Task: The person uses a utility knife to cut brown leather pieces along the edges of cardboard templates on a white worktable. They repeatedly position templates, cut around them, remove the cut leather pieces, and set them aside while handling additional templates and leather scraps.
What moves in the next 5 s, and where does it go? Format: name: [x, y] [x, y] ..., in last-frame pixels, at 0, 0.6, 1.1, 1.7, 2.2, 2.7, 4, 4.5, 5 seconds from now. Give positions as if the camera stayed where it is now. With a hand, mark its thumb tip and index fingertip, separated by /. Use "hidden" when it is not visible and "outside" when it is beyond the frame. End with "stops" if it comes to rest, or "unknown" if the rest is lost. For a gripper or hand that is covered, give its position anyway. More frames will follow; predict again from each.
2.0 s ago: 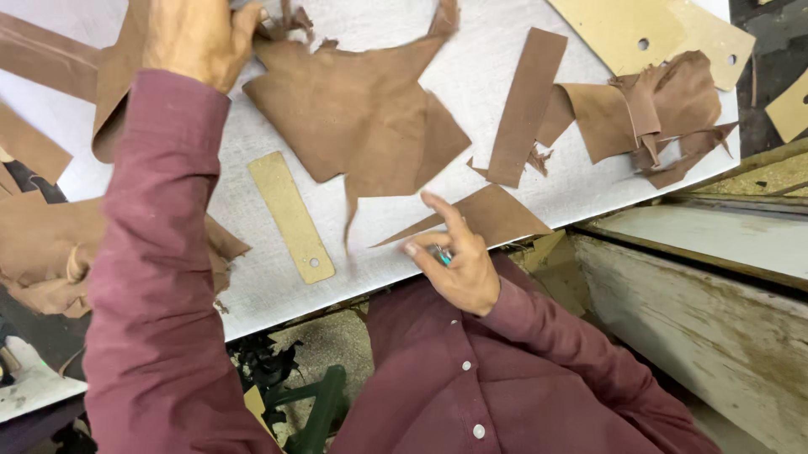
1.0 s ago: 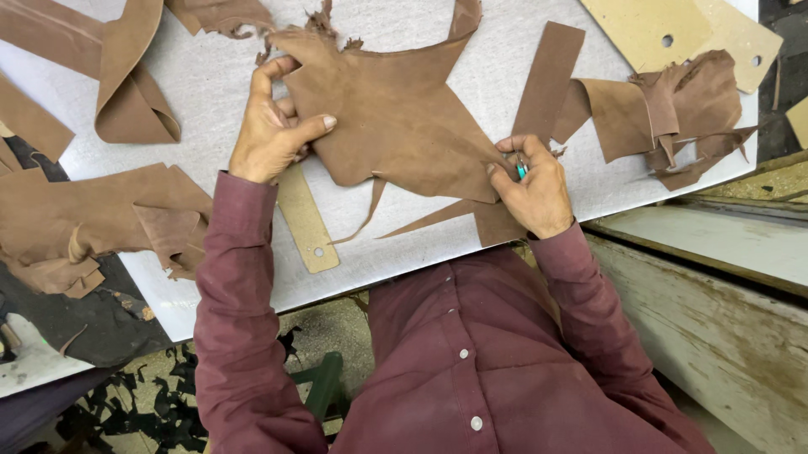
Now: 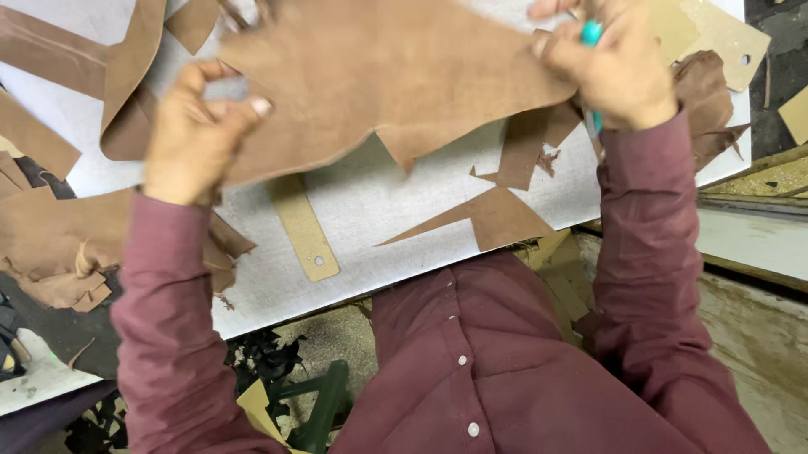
teal utility knife: [591, 35] [546, 151] [436, 84] [522, 121] [520, 143] [546, 233] [438, 299] [440, 297] [424, 299]
large irregular brown leather piece: [385, 76] [409, 148] [416, 152] [392, 146] [403, 152] stops
pointed triangular leather offcut: [492, 218] [492, 218] [492, 218] [492, 218] [492, 218] [499, 228] [551, 91] stops
curved cardboard template stacked with leather pieces: [35, 136] [35, 136] [35, 136] [35, 136] [35, 136] [35, 136] [35, 136] [49, 153] [68, 175]
left hand: [267, 106]/[241, 71] [346, 178]/[316, 136] [419, 166]/[376, 101] [494, 227]/[469, 150] [430, 182]/[392, 94] [458, 286]/[446, 229] [125, 210]/[108, 207] unknown
right hand: [542, 50]/[543, 22] [519, 155]/[526, 134] [431, 106]/[418, 67] [488, 108]/[463, 70] [451, 170]/[458, 90] [511, 232]/[537, 193] [411, 300]/[404, 293] [420, 288]/[423, 278] [399, 286]/[400, 261]

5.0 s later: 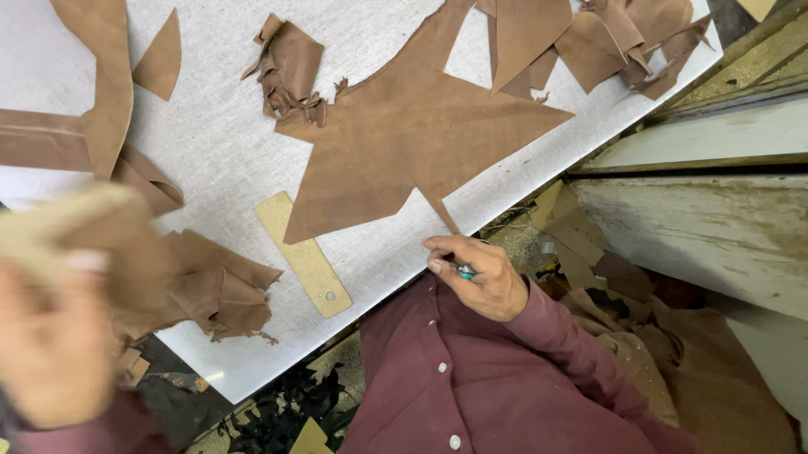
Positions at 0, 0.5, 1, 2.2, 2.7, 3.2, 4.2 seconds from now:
teal utility knife: [463, 271] [465, 255] [483, 237] [571, 153] [541, 37] outside [622, 18]
rectangular cardboard template with hole: [303, 255] [303, 255] [303, 255] [289, 263] [292, 321] [457, 147] [467, 153]
pointed triangular leather offcut: [526, 32] [526, 32] [526, 32] [526, 32] [533, 1] outside hidden
rectangular brown leather strip: [511, 78] [511, 78] [511, 78] [511, 78] [526, 72] hidden hidden
bunch of folded brown leather scraps: [627, 40] [627, 40] [627, 40] [627, 40] [636, 26] outside outside
small ragged leather scrap: [542, 73] [542, 73] [542, 73] [542, 73] [542, 73] [542, 73] [599, 20]
curved cardboard template stacked with leather pieces: [88, 246] [413, 298] [418, 279] [161, 179] stops
left hand: [119, 271]/[53, 218] [404, 296]/[396, 274] [398, 284]/[395, 263] [325, 288]/[274, 296] [317, 356]/[296, 360] [438, 180]/[409, 159] [484, 197]/[461, 166]
right hand: [435, 266]/[429, 242] [440, 262]/[426, 257] [456, 246]/[451, 239] [549, 133]/[553, 117] [523, 38]/[542, 34] outside [608, 15]/[613, 3]

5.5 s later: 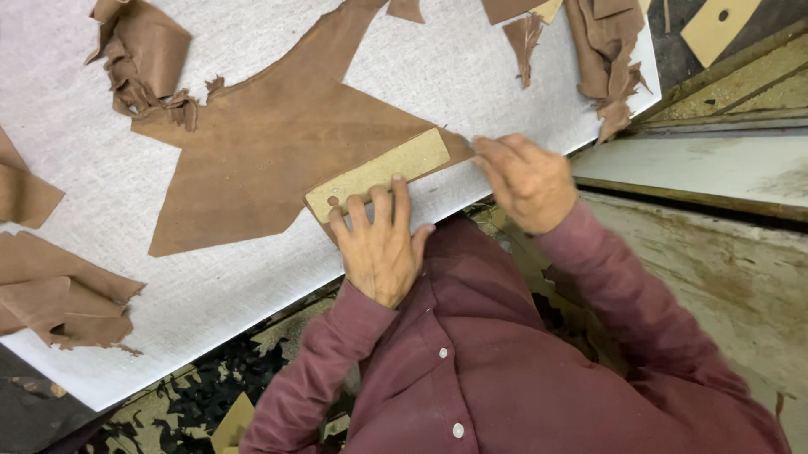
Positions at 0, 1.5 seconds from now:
teal utility knife: [505, 164] [397, 219]
rectangular cardboard template with hole: [377, 175] [409, 168]
left hand: [422, 224]/[398, 173] [393, 155]/[424, 139]
right hand: [479, 151]/[478, 134] [369, 237]/[351, 223]

